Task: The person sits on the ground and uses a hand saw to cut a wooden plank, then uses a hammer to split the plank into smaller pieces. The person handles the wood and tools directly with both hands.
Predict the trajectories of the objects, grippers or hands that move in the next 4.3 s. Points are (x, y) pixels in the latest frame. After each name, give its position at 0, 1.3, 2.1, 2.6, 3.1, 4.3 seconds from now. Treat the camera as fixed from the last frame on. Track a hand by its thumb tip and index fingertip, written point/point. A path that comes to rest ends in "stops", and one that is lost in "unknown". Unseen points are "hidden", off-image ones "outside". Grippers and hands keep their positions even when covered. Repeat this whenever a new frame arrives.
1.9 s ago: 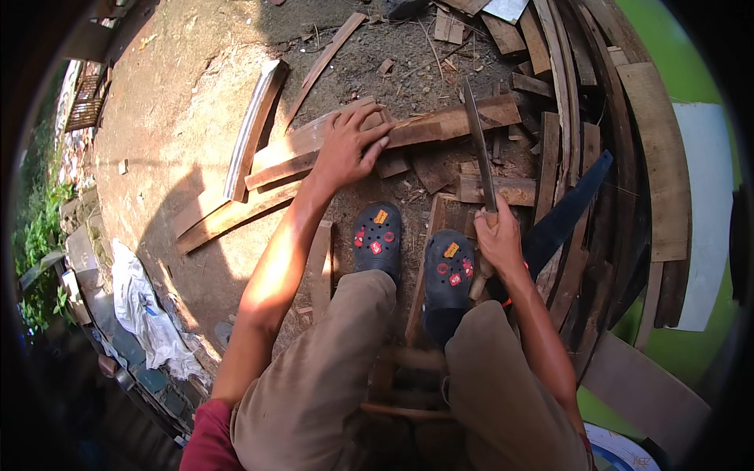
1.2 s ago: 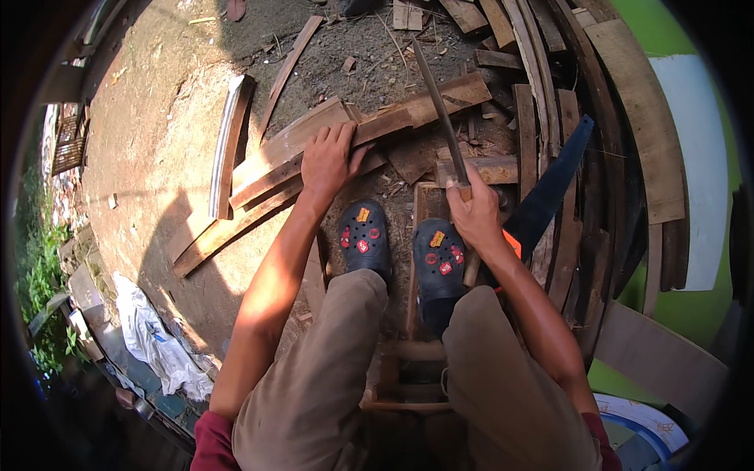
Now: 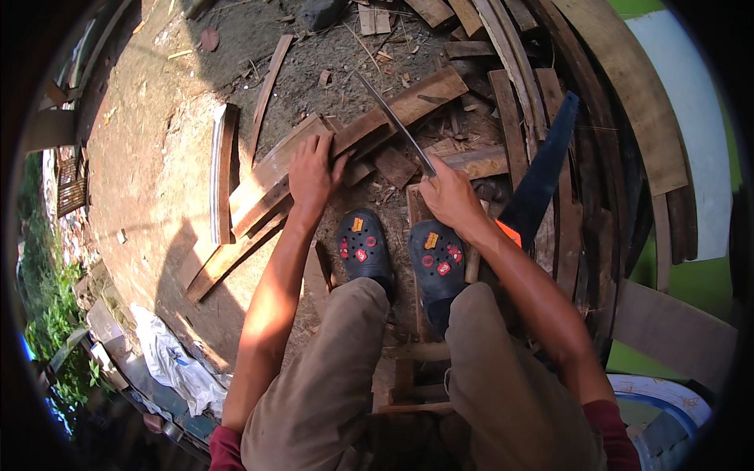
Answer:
machete with wooden handle: (404, 133) (408, 109) (371, 138) (331, 286) (406, 141) (519, 60)
dark wood block with white stripes: (306, 171) (311, 160) (343, 223) (349, 223) (310, 221) (333, 245)
left hand: (347, 155)/(331, 136) (370, 137)/(355, 115) (401, 229)/(373, 187) (396, 231)/(373, 188) (358, 210)/(328, 188) (371, 248)/(347, 214)
right hand: (426, 182)/(426, 157) (431, 172)/(436, 153) (462, 207)/(482, 194) (433, 250)/(444, 226) (488, 202)/(503, 191) (535, 154)/(544, 159)

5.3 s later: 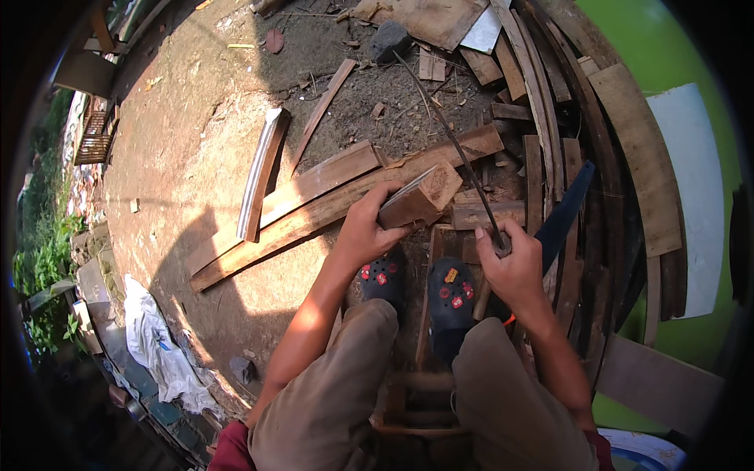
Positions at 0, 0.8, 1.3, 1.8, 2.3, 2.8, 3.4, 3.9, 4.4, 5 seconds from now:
machete with wooden handle: (459, 153) (457, 180) (442, 168) (439, 167) (444, 168) (440, 171) (445, 167) (447, 177) (444, 172) (443, 162)
dark wood block with white stripes: (412, 200) (349, 196) (351, 196) (351, 198) (354, 191) (352, 192) (351, 194) (350, 194) (350, 195) (349, 186)
left hand: (417, 226)/(404, 183) (395, 190)/(387, 165) (395, 189)/(385, 164) (396, 188)/(384, 164) (398, 187)/(385, 163) (393, 191)/(380, 169) (396, 189)/(384, 167) (401, 189)/(384, 166) (404, 189)/(383, 167) (402, 181)/(377, 167)
right hand: (479, 236)/(491, 237) (474, 232)/(479, 224) (453, 211)/(457, 195) (453, 209)/(456, 199) (456, 209)/(458, 208) (452, 212)/(455, 217) (458, 204)/(460, 214) (462, 211)/(463, 218) (459, 206)/(459, 213) (457, 199)/(458, 209)

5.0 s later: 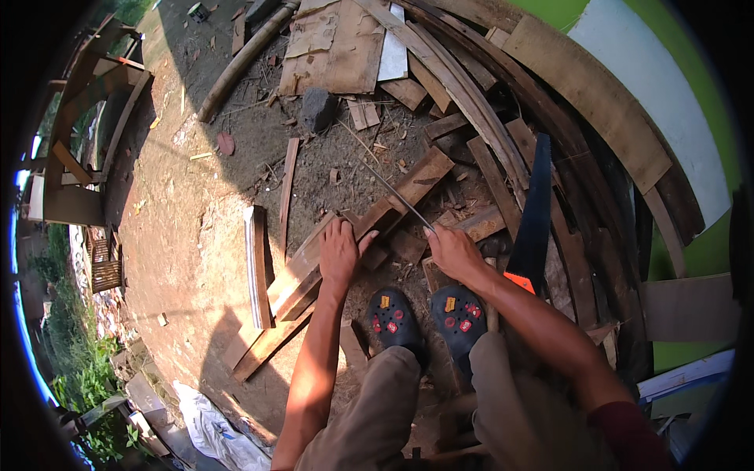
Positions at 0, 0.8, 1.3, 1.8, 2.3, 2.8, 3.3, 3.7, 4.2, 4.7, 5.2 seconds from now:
left hand: (375, 234)/(350, 229) (380, 239)/(350, 229) (381, 237)/(352, 233) (382, 237)/(352, 232) (383, 236)/(353, 232) (383, 236)/(351, 231) (373, 236)/(355, 217) (374, 238)/(358, 213) (373, 240)/(355, 212) (371, 242)/(356, 219) (371, 243)/(357, 218)
right hand: (428, 231)/(435, 238) (421, 229)/(428, 234) (419, 221)/(427, 228) (416, 227)/(425, 234) (419, 229)/(429, 235) (421, 230)/(429, 238) (431, 231)/(439, 240) (425, 235)/(434, 243) (412, 232)/(419, 239) stops

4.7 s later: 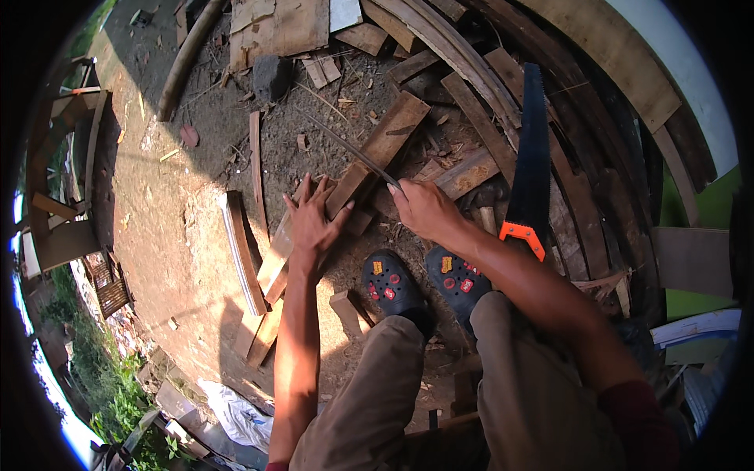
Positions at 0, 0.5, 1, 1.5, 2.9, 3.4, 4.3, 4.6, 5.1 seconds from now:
machete with wooden handle: (364, 158) (362, 164) (362, 150) (359, 145) (371, 165) (374, 164) (370, 154) (378, 168) (355, 140)
right hand: (393, 190)/(402, 196) (391, 190)/(401, 195) (393, 180)/(403, 187) (390, 177)/(399, 182) (398, 186)/(411, 193) (398, 184)/(410, 190) (397, 187)/(404, 190) (402, 190)/(412, 194) (390, 178)/(387, 163)

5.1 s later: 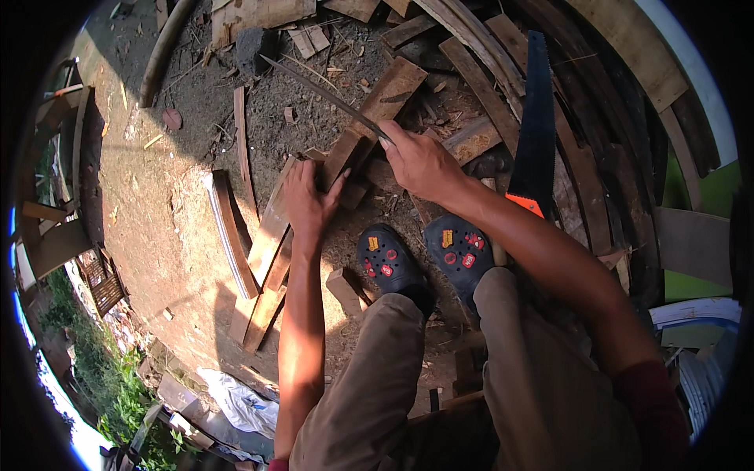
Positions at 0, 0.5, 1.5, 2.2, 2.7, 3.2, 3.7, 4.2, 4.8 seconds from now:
machete with wooden handle: (348, 108) (358, 112) (362, 123) (374, 134) (423, 124) (430, 127) stops
dark wood block with white stripes: (304, 206) (304, 208) (304, 209) (303, 208) (331, 220) (370, 281) (387, 238) (391, 235) (471, 168)
reddish-brown wood block: (348, 293) (348, 293) (348, 293) (348, 293) (348, 293) (348, 293) (348, 293) (348, 293) (361, 285)
left hand: (345, 174)/(320, 168) (346, 175)/(318, 170) (345, 177)/(318, 172) (345, 173)/(320, 166) (330, 205)/(339, 201) (367, 263)/(390, 256) (410, 227)/(399, 216) (390, 244)/(377, 238) (374, 285)/(343, 279)
right hand: (386, 147)/(383, 132) (392, 157)/(390, 139) (397, 156)/(395, 144) (403, 158)/(404, 152) (450, 169)/(455, 134) (397, 269)/(383, 249) (436, 192)/(433, 162) (494, 171)/(451, 168) (552, 84)/(529, 82)

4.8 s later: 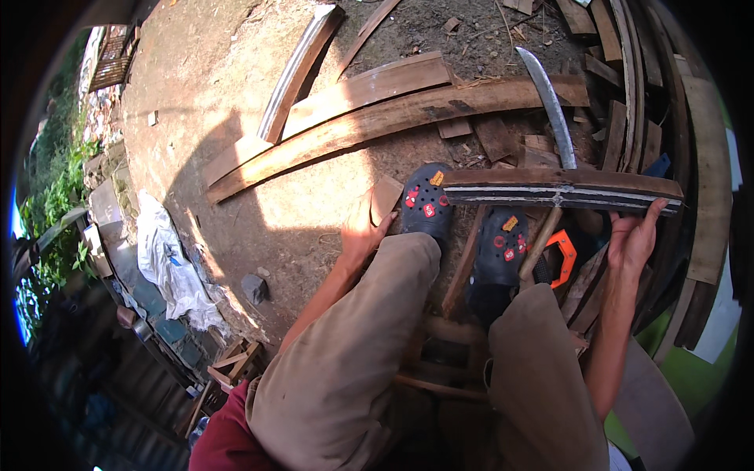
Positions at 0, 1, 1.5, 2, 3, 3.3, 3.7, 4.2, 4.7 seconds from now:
dark wood block with white stripes: (561, 191) (599, 154) (628, 126) (645, 152) (431, 111) (431, 105) (433, 115) (454, 118) (452, 152)
reddish-brown wood block: (382, 206) (540, 98) (588, 116) (588, 98) (417, 152) (421, 142) (417, 148) (440, 153) (427, 174)
left hand: (393, 215)/(369, 188) outside/(536, 4) (578, 103)/(558, 47) (629, 228)/(563, 54) (265, 55)/(313, 34) (264, 93)/(287, 72) (277, 100)/(301, 79) (271, 94)/(300, 66) (297, 75)/(351, 47)
right hand: (661, 198)/(643, 180) (675, 119)/(604, 72) (639, 153)/(605, 74) (612, 239)/(592, 92) (658, 146)/(603, 95) (556, 212)/(577, 128) (527, 194)/(551, 129) (567, 208)/(584, 138) (473, 242)/(506, 172)

